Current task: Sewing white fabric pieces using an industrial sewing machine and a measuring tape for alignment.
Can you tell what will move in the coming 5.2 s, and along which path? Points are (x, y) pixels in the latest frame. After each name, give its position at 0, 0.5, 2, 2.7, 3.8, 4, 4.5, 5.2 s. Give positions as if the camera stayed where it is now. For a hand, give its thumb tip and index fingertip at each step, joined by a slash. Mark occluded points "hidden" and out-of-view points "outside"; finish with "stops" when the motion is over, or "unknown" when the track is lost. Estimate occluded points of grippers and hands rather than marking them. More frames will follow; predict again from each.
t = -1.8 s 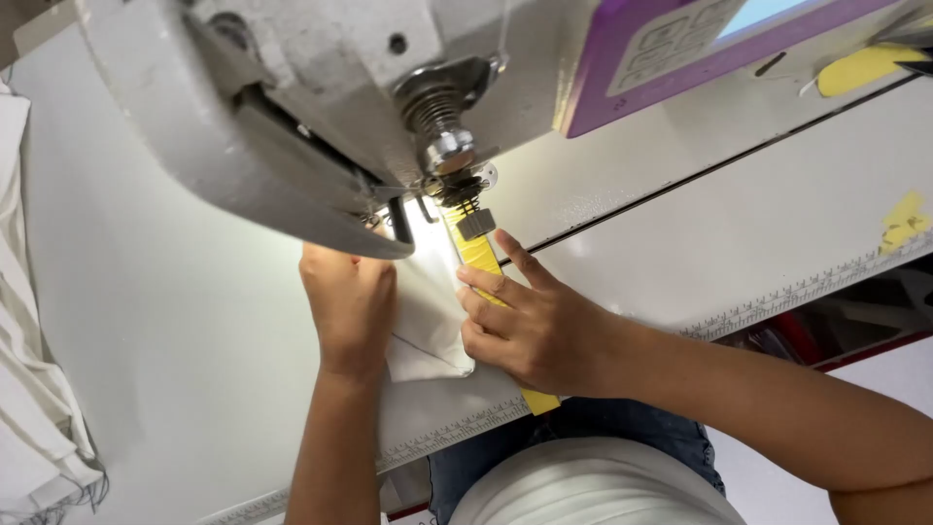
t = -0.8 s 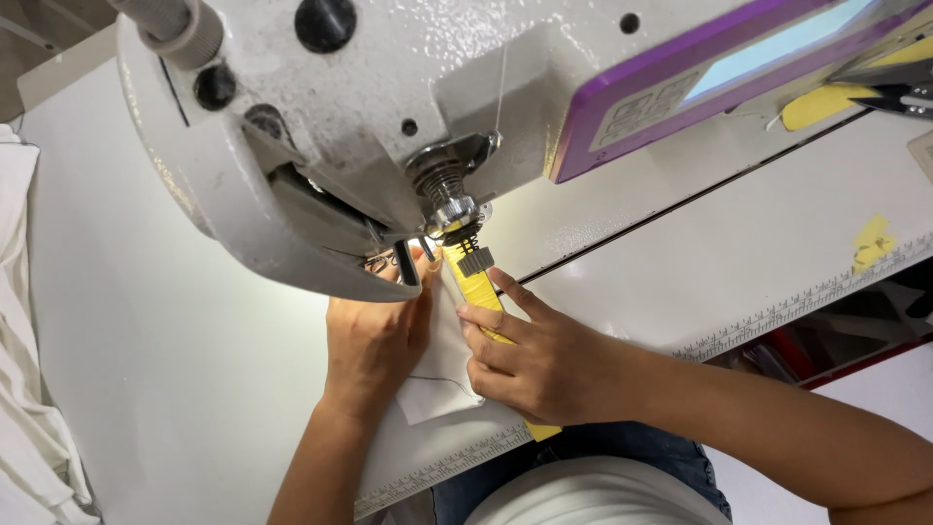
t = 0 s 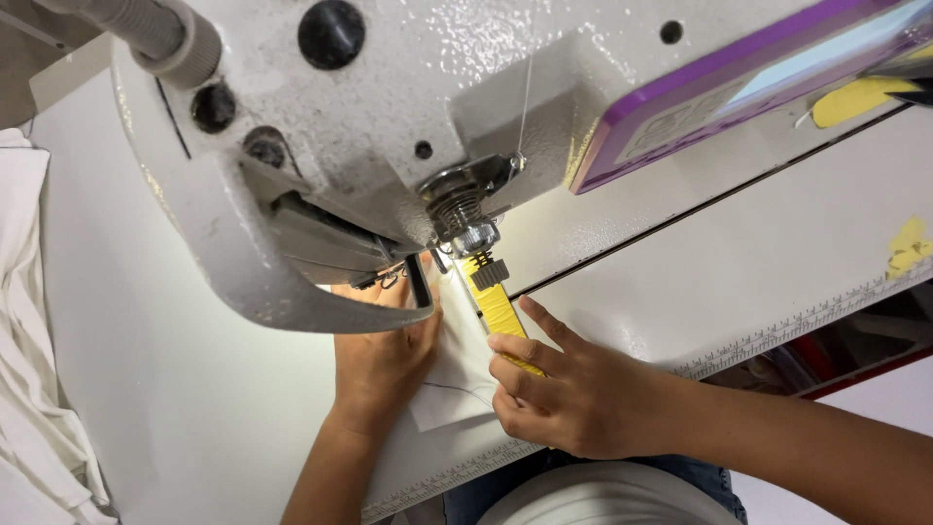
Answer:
long white fabric strip: (456, 350) (460, 357) (381, 300) (371, 285) (365, 267) (375, 277) (400, 288) (367, 294)
left hand: (430, 284)/(426, 261) (454, 282)/(428, 267) (468, 395)/(466, 406) (466, 326)/(464, 288) (462, 329)/(461, 295) (400, 321)/(364, 301) (378, 318)/(377, 302) (438, 336)/(452, 298)
right hand: (510, 395)/(511, 405) (510, 395)/(512, 402) (488, 352)/(492, 359) (509, 387)/(501, 388) (545, 384)/(542, 401) (533, 382)/(536, 403) (532, 384)/(529, 399) (529, 388)/(518, 400)

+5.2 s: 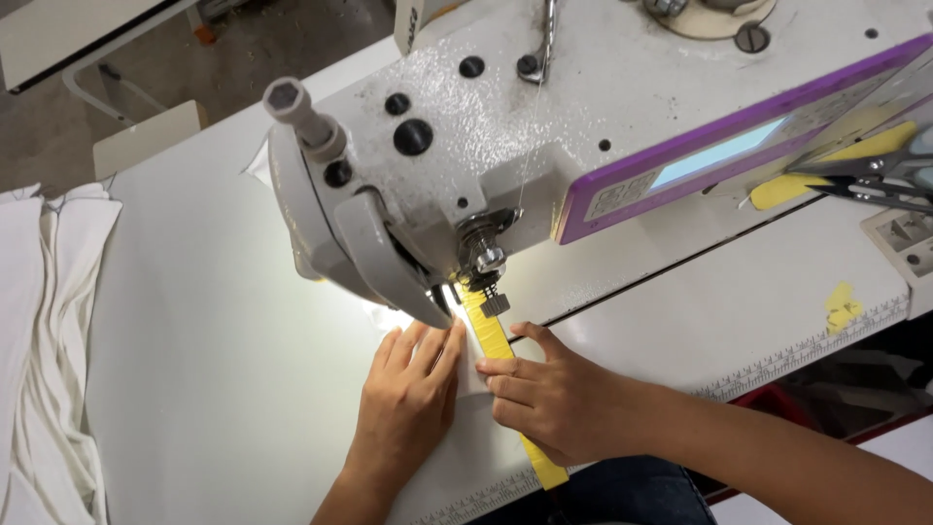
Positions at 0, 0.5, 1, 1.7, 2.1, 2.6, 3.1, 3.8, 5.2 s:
long white fabric strip: (388, 316) (368, 308) (373, 309) (381, 308) (371, 313) (353, 303) (296, 87) (286, 90) hidden
left hand: (444, 357)/(458, 325) (455, 342)/(460, 353) (444, 335)/(454, 336) (444, 344)/(458, 334) (451, 340)/(450, 357) (416, 332)/(441, 338) (447, 329)/(461, 308) (427, 334)/(446, 312) (422, 390)/(412, 393)
right hand: (522, 403)/(512, 416) (513, 358)/(499, 368) (500, 367)/(529, 371) (547, 368)/(507, 353) (510, 367)/(474, 342) (512, 349)/(482, 319) (505, 333)/(476, 329) (499, 326)/(491, 335) (513, 302)/(505, 306)

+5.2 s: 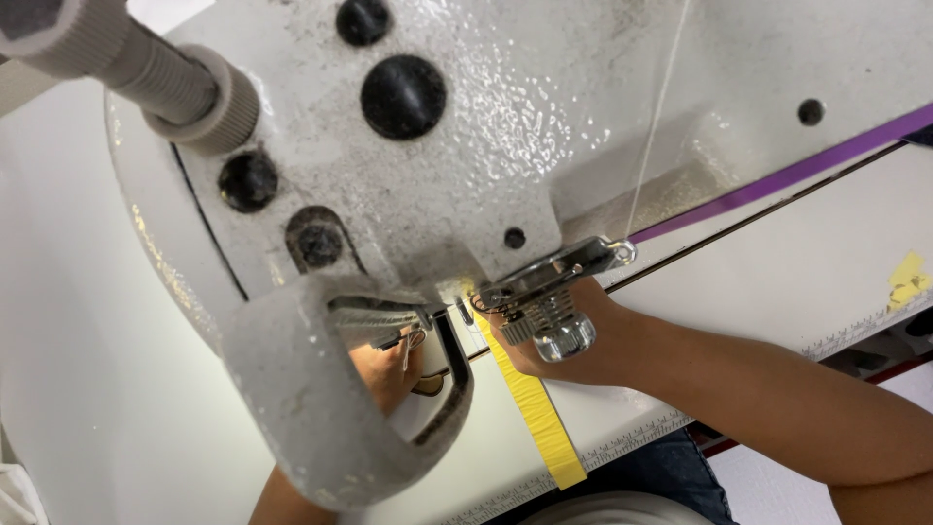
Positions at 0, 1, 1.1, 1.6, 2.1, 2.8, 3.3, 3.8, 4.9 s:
long white fabric strip: hidden (171, 12) (170, 9) (182, 7) (180, 3) (229, 212) (312, 447) (285, 461) (264, 478)
left hand: (413, 370)/(403, 371) (427, 319)/(435, 284) (427, 323)/(432, 286) (414, 369)/(416, 337) (418, 343)/(419, 309) (401, 355)/(365, 321) (266, 477)/(197, 445) (239, 476)/(152, 453) (439, 361)/(445, 359)
right hand: (517, 280)/(507, 283) (501, 319)/(502, 321) (500, 315)/(498, 316) (497, 307)/(491, 306) (502, 307)/(511, 323) (522, 257)/(515, 259) (535, 377)/(503, 345) (509, 412)/(485, 403) (485, 323)/(465, 310)

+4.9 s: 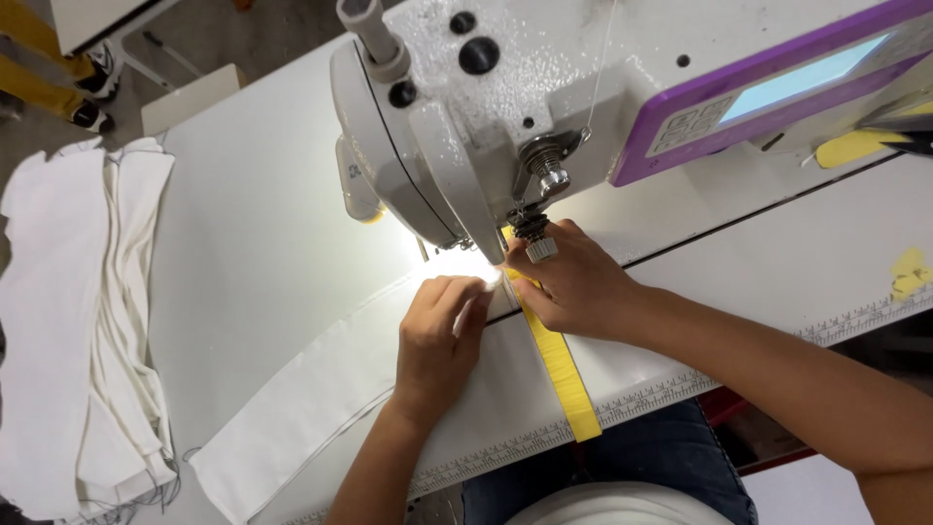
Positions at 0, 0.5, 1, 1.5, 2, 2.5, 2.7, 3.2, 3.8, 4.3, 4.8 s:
long white fabric strip: (345, 367) (351, 364) (354, 373) (351, 378) (352, 382) (342, 384) (339, 386) (346, 379) (353, 375) (347, 377) (355, 367)
left hand: (484, 294)/(488, 293) (496, 292)/(483, 283) (487, 309)/(494, 301) (496, 299)/(493, 301) (487, 291)/(500, 282) (473, 297)/(475, 306) (483, 298)/(476, 307) (479, 301)/(476, 310) (493, 310)/(495, 313) (495, 316)/(494, 321) (491, 310)/(494, 320)
right hand: (522, 280)/(507, 265) (508, 279)/(498, 275) (528, 284)/(521, 280) (519, 294)/(507, 280) (512, 304)/(502, 307) (514, 288)/(540, 291) (520, 301)/(529, 289) (522, 283)/(534, 292) (524, 287)/(525, 286) (535, 298)/(512, 271) (509, 285)/(523, 283)

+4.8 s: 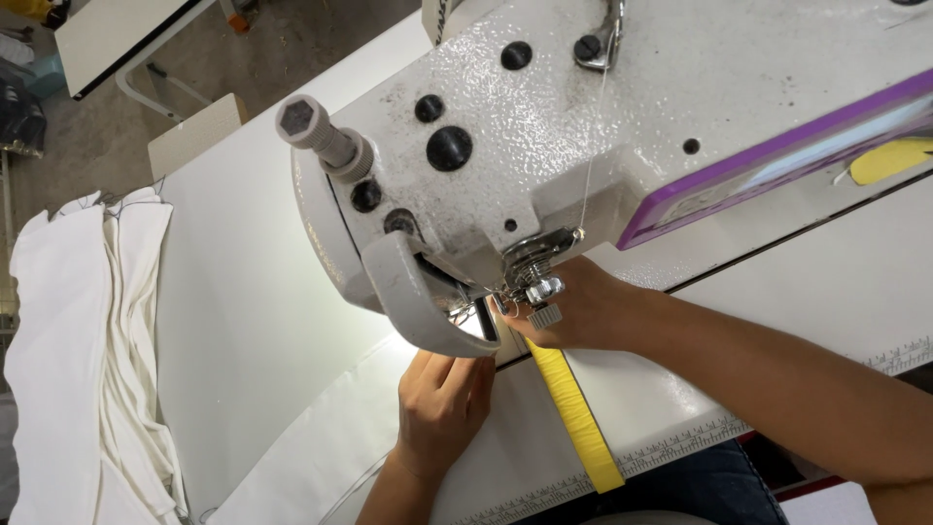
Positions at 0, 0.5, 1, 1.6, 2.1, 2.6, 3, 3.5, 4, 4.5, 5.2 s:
long white fabric strip: (344, 416) (337, 427) (333, 425) (330, 424) (332, 426) (335, 430) (335, 437) (338, 437) (340, 438) (350, 426) (333, 422)
left hand: (480, 349)/(483, 359) (492, 322)/(482, 315) (488, 302)/(476, 317) (481, 318)/(478, 348) (491, 329)/(480, 336) (472, 328)/(469, 337) (472, 331)/(472, 333) (484, 325)/(472, 346) (494, 332)/(476, 360) (525, 380)/(522, 392) (480, 346)/(484, 332)
right hand: (502, 314)/(516, 312) (508, 309)/(522, 316) (536, 320)/(529, 303) (537, 325)/(522, 304) (534, 327)/(521, 316) (488, 310)/(488, 305) (496, 315)/(499, 314) (496, 314)/(500, 317) (502, 318)/(509, 321) (529, 350)/(523, 348) (534, 377)/(527, 378)

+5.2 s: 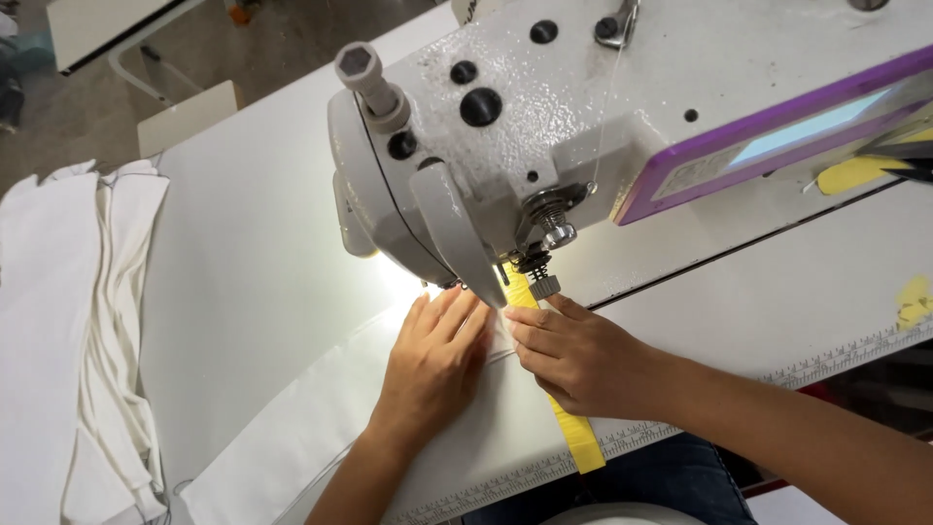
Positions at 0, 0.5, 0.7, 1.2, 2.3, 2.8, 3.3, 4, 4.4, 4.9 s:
long white fabric strip: (332, 391) (332, 371) (329, 362) (321, 351) (314, 322) (301, 313) (292, 403) (298, 424) (326, 412) (324, 403)
left hand: (481, 325)/(485, 312) (471, 320)/(465, 332) (469, 311)/(460, 336) (425, 336)/(397, 296) (451, 306)/(455, 335) (451, 292)/(449, 309) (460, 436)/(454, 395) (454, 376)/(444, 375) (445, 311)/(451, 322) (455, 313)/(460, 311)
right hand: (531, 357)/(523, 358) (533, 342)/(538, 352) (530, 329)/(533, 327) (527, 306)/(512, 291) (561, 311)/(545, 300) (531, 280)/(540, 275) (684, 392)/(666, 385) (474, 369)/(456, 324) (521, 383)/(524, 404) (492, 320)/(492, 328)

